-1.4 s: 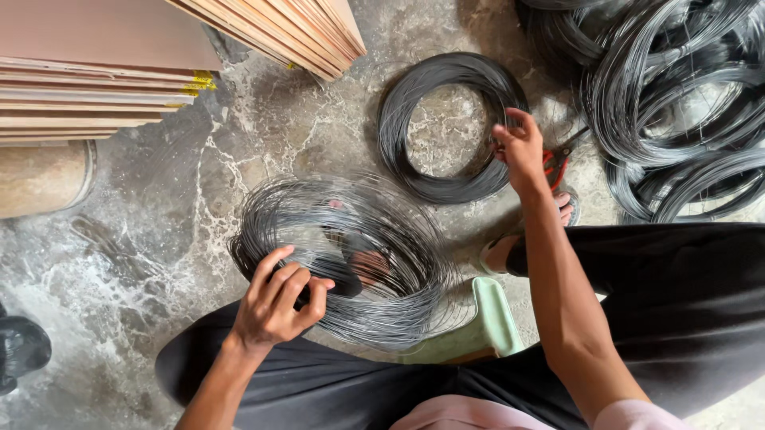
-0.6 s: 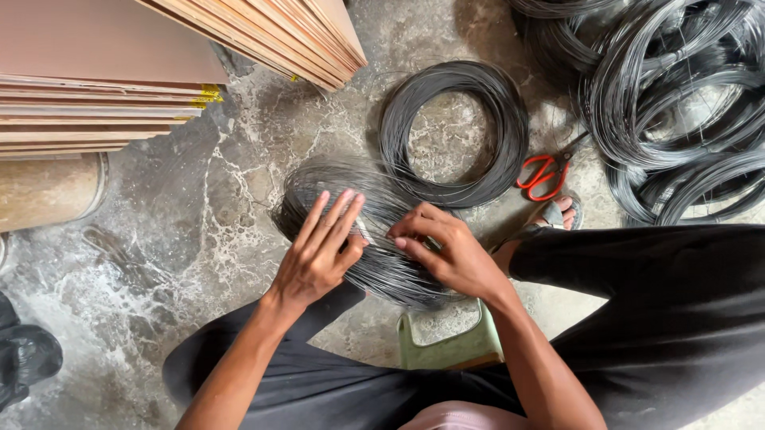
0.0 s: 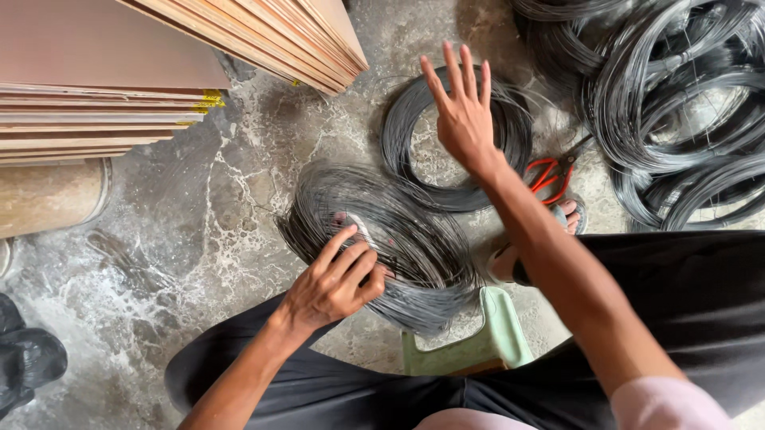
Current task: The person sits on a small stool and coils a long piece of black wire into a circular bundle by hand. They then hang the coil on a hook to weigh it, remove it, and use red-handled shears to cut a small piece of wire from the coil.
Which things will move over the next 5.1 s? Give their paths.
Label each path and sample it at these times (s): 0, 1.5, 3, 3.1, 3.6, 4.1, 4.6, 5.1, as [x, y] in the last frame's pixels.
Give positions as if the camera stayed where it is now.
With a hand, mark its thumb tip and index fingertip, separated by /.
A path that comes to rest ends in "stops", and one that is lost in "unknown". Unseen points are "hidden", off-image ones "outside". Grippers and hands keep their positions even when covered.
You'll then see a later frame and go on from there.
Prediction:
loose coil of black wire: [380, 245] [368, 253] [371, 274] [362, 279] [316, 301] [299, 299] [365, 275] [389, 254]
left hand: [380, 266]/[376, 270] [340, 259]/[349, 254] [343, 283]/[350, 287] [332, 306]/[325, 302] [261, 320]/[257, 324] [212, 339]/[228, 317] [337, 282]/[343, 279] [354, 263]/[359, 258]
right hand: [463, 106]/[426, 56] [418, 322]/[433, 251] [449, 171]/[480, 152] [474, 153]/[470, 160] [535, 143]/[522, 147] [506, 159]/[504, 152] [423, 196]/[412, 181] [384, 294]/[371, 289]

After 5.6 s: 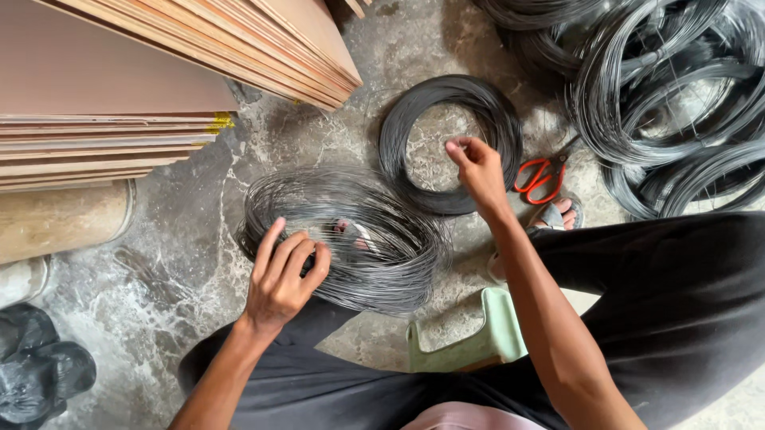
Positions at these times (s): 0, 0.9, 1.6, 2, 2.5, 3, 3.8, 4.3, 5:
loose coil of black wire: [343, 241] [364, 247] [348, 260] [347, 259] [370, 247] [359, 261] [233, 351] [51, 369] [69, 384]
left hand: [321, 245]/[321, 247] [341, 248]/[338, 249] [321, 265]/[324, 272] [334, 262]/[336, 265] [344, 250]/[338, 245] [328, 219]/[346, 200] [128, 181]/[60, 166] outside unknown
right hand: [446, 146]/[446, 143] [391, 251]/[383, 231] [483, 141]/[475, 135] [372, 250]/[359, 235] [339, 339]/[342, 255] [369, 268]/[368, 220] [81, 402]/[109, 212] unknown

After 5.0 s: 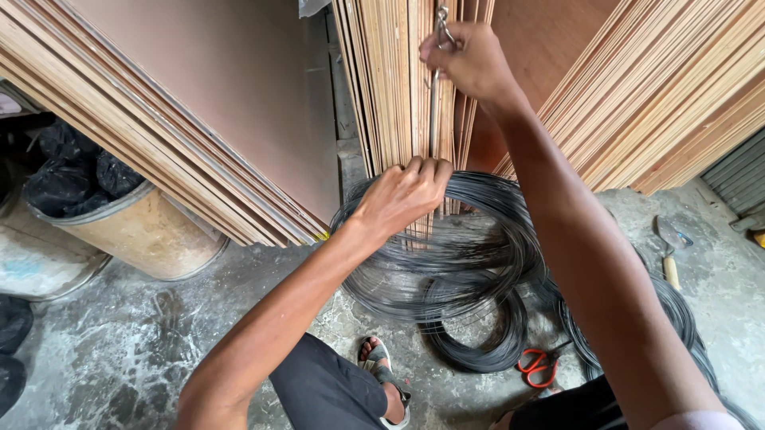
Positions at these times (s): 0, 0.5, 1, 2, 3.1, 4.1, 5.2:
loose coil of black wire: [436, 245] [422, 210] [425, 174] [427, 173] [427, 177] [427, 159] [427, 159]
black hanging scale with hook: [441, 14] outside outside outside outside stops
left hand: [426, 164]/[437, 160] [418, 113]/[416, 109] [425, 61]/[426, 56] [423, 99]/[429, 74] [418, 111]/[418, 77] [426, 105]/[413, 43] [422, 98]/[428, 33]
right hand: [421, 54]/[423, 57] [439, 85]/[432, 78] [456, 100]/[455, 104] [459, 106]/[441, 82] [455, 125]/[447, 77] [453, 108]/[473, 29] [468, 92]/[490, 36]

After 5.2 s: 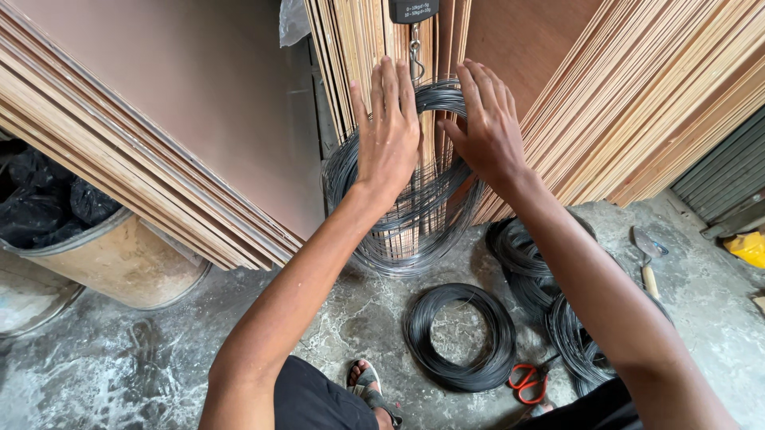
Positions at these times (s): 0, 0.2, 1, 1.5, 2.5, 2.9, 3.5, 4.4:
loose coil of black wire: [409, 182] [409, 182] [406, 183] [409, 185] [400, 182] [407, 206] [419, 276] [448, 317]
left hand: [400, 124]/[403, 64] [398, 124]/[395, 62] [389, 121]/[389, 76] [388, 120]/[394, 100] [378, 83]/[384, 75] [372, 108]/[385, 89] [401, 203]/[414, 185] [436, 274]/[435, 270]
right hand: [444, 117]/[461, 66] [440, 114]/[454, 58] [425, 118]/[438, 68] [430, 124]/[430, 84] outside/[428, 2] [421, 7]/outside [450, 245]/[460, 194] [492, 286]/[524, 271]

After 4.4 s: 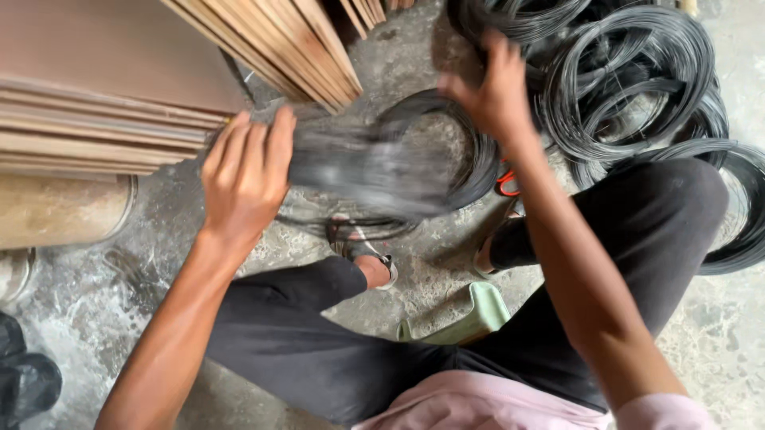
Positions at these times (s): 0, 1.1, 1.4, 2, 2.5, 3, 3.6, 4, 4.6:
loose coil of black wire: [359, 177] [371, 196] [376, 209] [339, 207] [323, 210] [339, 221] [352, 212] [371, 206] [371, 190]
left hand: [295, 124]/[288, 116] [344, 193]/[348, 178] [360, 199]/[349, 196] [313, 209]/[303, 209] [284, 209]/[274, 209] [296, 221]/[285, 218] [339, 209]/[337, 210] [355, 201]/[362, 198] [360, 186]/[360, 184]
right hand: [436, 91]/[481, 47] [355, 208]/[344, 191] [375, 213]/[363, 212] [429, 188]/[426, 197] [458, 188]/[458, 196] [424, 198]/[420, 208] [434, 147]/[430, 130] [417, 162]/[406, 155] [427, 178]/[420, 175]

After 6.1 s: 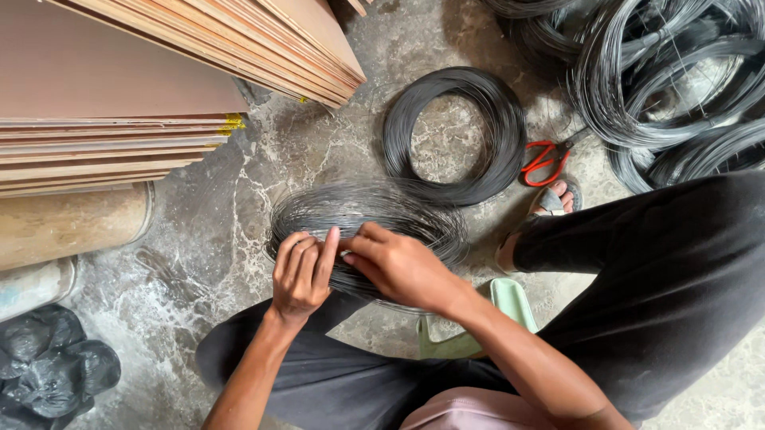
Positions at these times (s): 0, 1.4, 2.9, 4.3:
loose coil of black wire: [368, 239] [366, 237] [362, 240] [372, 262]
left hand: [334, 242]/[338, 232] [342, 237]/[340, 231] [346, 239]/[342, 239] [359, 260]/[368, 257]
right hand: [351, 255]/[348, 250] [371, 256]/[367, 261] [386, 233]/[379, 216] [452, 123]/[445, 114]

